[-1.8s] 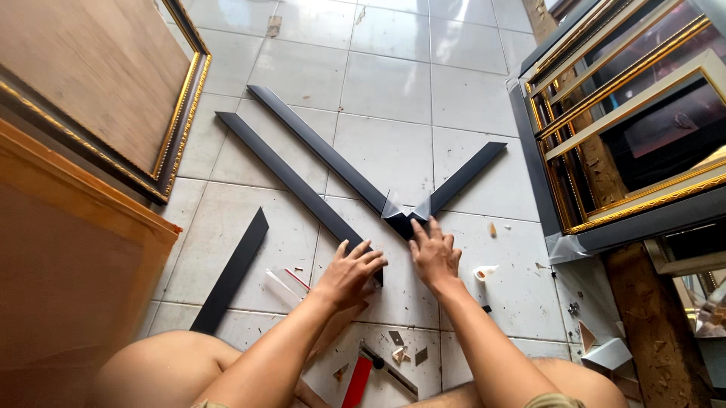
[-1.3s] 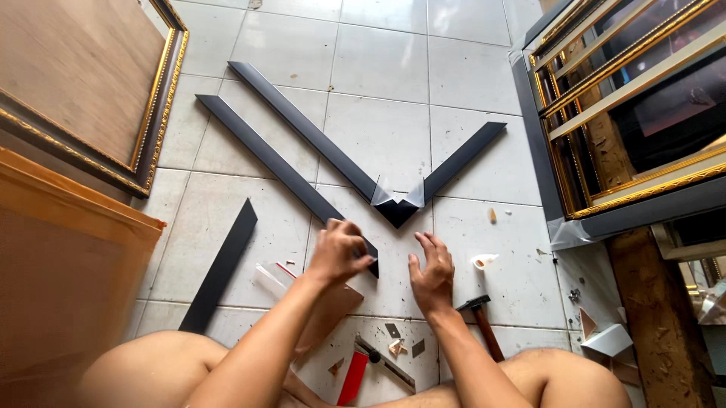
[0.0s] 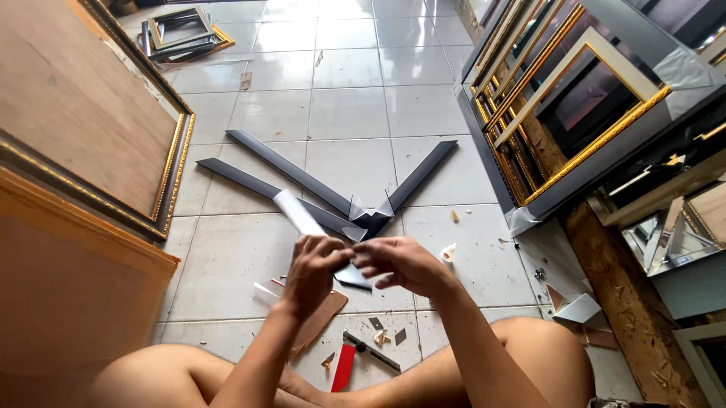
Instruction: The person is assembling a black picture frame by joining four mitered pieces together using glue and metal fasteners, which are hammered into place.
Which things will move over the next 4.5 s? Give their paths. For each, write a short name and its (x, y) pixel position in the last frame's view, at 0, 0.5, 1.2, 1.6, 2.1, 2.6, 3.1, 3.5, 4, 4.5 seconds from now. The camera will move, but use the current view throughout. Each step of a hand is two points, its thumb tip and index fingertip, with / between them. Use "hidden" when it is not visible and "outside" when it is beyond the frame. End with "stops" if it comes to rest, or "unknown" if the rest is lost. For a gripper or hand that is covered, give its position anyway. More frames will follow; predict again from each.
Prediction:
long black frame piece: (270, 192) (270, 192) (270, 192) (270, 192) (283, 195) (290, 188) (263, 200) (275, 218) (287, 207) (286, 203)
short black frame piece: (314, 232) (302, 222) (310, 217) (329, 207) (426, 202) (419, 207) (420, 205) (421, 207) (411, 211) (406, 208)
left hand: (334, 261)/(352, 259) (295, 234)/(330, 232) (327, 237)/(332, 233) (333, 219)/(348, 218) (368, 259)/(363, 236) (359, 265)/(354, 233) (337, 269)/(333, 241) (369, 282)/(357, 253) (375, 284)/(363, 247) (376, 283)/(363, 248)
right hand: (368, 242)/(355, 245) (334, 292)/(332, 293) (332, 294)/(340, 281) (338, 295)/(339, 287) (402, 252)/(405, 256) (402, 249)/(410, 269) (342, 291)/(348, 266) (403, 259)/(402, 250) (380, 264)/(373, 260) (375, 255)/(370, 246)

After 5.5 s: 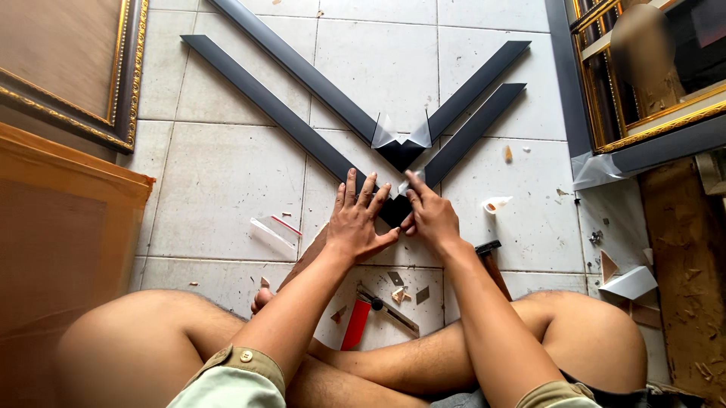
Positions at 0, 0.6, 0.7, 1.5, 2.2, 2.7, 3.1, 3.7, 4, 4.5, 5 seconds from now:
small white glue bottle: (493, 206) (493, 206) (493, 206) (493, 206) (493, 206) (493, 206) (493, 206) (493, 206) (488, 205) (407, 250) (409, 251)
left hand: (397, 233)/(387, 186) (396, 232)/(389, 185) (396, 233)/(389, 185) (381, 222)/(384, 194) (381, 221)/(386, 191) (381, 221)/(388, 192) (379, 221)/(413, 206) (379, 222)/(405, 220) stops
right hand: (411, 191)/(405, 177) (407, 201)/(407, 172) (407, 201)/(408, 173) (405, 203)/(416, 172) (403, 205)/(394, 186) (404, 206)/(397, 185) (401, 216)/(441, 179) (498, 223)/(531, 217) (481, 203)/(485, 200) (403, 258)/(410, 251) (405, 251)/(410, 253)

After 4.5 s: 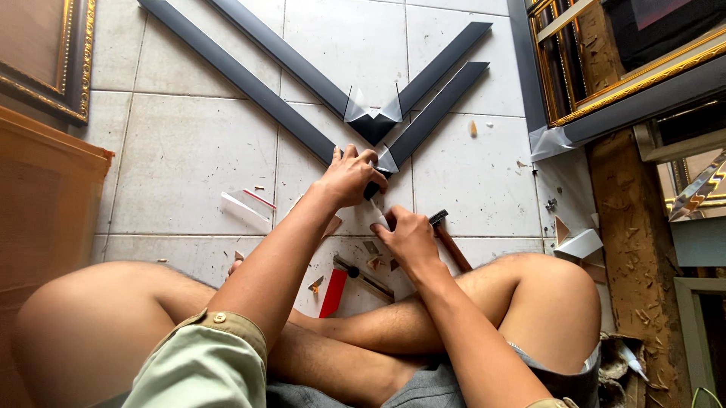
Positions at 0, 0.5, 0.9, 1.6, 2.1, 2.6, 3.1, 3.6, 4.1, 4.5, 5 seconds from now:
small white glue bottle: (382, 218) (384, 217) (384, 217) (385, 217) (386, 216) (385, 216) (385, 216) (385, 216) (385, 217) (450, 177) (444, 177)
right hand: (378, 226)/(385, 220) (380, 219)/(385, 221) (380, 217)/(386, 220) (382, 217)/(386, 220) (380, 219)/(387, 222) (380, 219)/(386, 222) (381, 214)/(385, 221) (382, 216)/(385, 220) (381, 218)/(384, 222) (443, 181)/(457, 175) (376, 198)/(395, 184)

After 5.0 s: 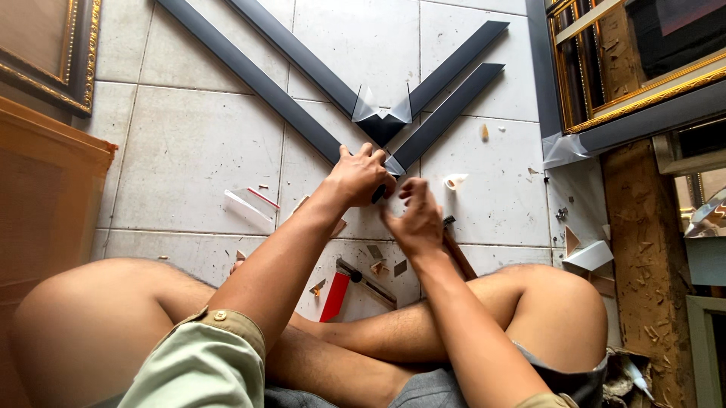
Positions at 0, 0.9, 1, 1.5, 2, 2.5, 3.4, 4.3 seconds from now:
left hand: (365, 198)/(385, 194) (366, 191)/(382, 193) (355, 191)/(392, 181) (353, 186)/(354, 151) (361, 180)/(352, 158) (358, 201)/(366, 161) (362, 195)/(363, 162) (367, 195)/(370, 165)
right hand: (382, 201)/(403, 187) (412, 186)/(411, 188) (411, 187)/(411, 189) (393, 174)/(386, 196) (388, 175)/(383, 194) (410, 171)/(395, 189) (387, 179)/(385, 189) (385, 172)/(383, 188)

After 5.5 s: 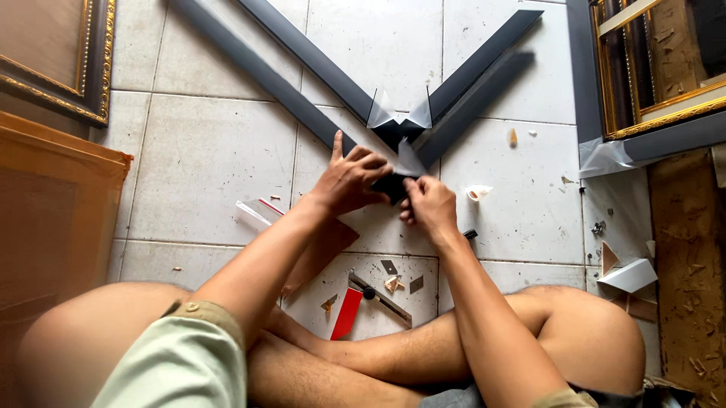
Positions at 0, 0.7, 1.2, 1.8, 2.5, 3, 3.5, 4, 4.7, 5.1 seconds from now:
long black frame piece: (276, 86) (272, 90) (266, 90) (256, 92) (260, 92) stops
short black frame piece: (459, 119) (466, 100) (458, 111) (448, 113) stops
small white glue bottle: (476, 194) (476, 194) (476, 194) (474, 194) (405, 222) (404, 222) (404, 221) (405, 221) (455, 199) (482, 189)
left hand: (389, 201)/(392, 169) (389, 198)/(405, 159) (387, 198)/(414, 181) (393, 200)/(411, 188) (393, 201)/(411, 190) stops
right hand: (407, 178)/(405, 195) (409, 177)/(406, 192) (400, 196)/(399, 203) (467, 194)/(472, 188) (400, 225)/(409, 225) (400, 224)/(408, 230) (403, 223)/(408, 225) (404, 222)/(407, 223) (445, 200)/(452, 203) (471, 192)/(482, 184)

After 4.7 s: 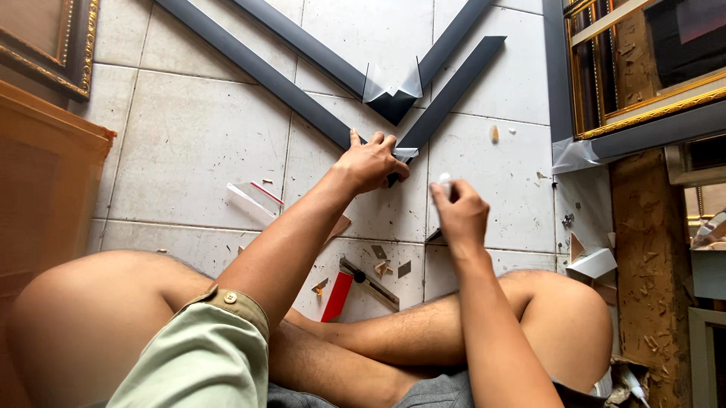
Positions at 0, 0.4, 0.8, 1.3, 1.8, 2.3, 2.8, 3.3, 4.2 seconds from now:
long black frame piece: (262, 75) (263, 74) (263, 74) (266, 74) (264, 75) (264, 72) (259, 72) (259, 72) (268, 51)
small white glue bottle: (445, 185) (468, 178) stops
diamond-shaped metal fastener: (379, 252) (379, 252) (379, 252) (379, 252) (379, 252) (379, 252) (379, 252) (373, 251) (406, 187)
left hand: (383, 185)/(399, 179) (382, 185)/(398, 180) (381, 186)/(400, 182) (382, 184)/(401, 180) (380, 184)/(398, 179) (379, 186)/(393, 179) (387, 185)/(385, 187) (325, 54)/(349, 86) (386, 168)/(347, 113)
right hand: (436, 185)/(441, 189) (458, 181)/(468, 173) (396, 197)/(409, 182) (391, 191)/(404, 182) (418, 185)/(416, 177) (430, 183)/(426, 176) (440, 175)/(433, 180) (378, 259)/(382, 246) (409, 192)/(408, 186)

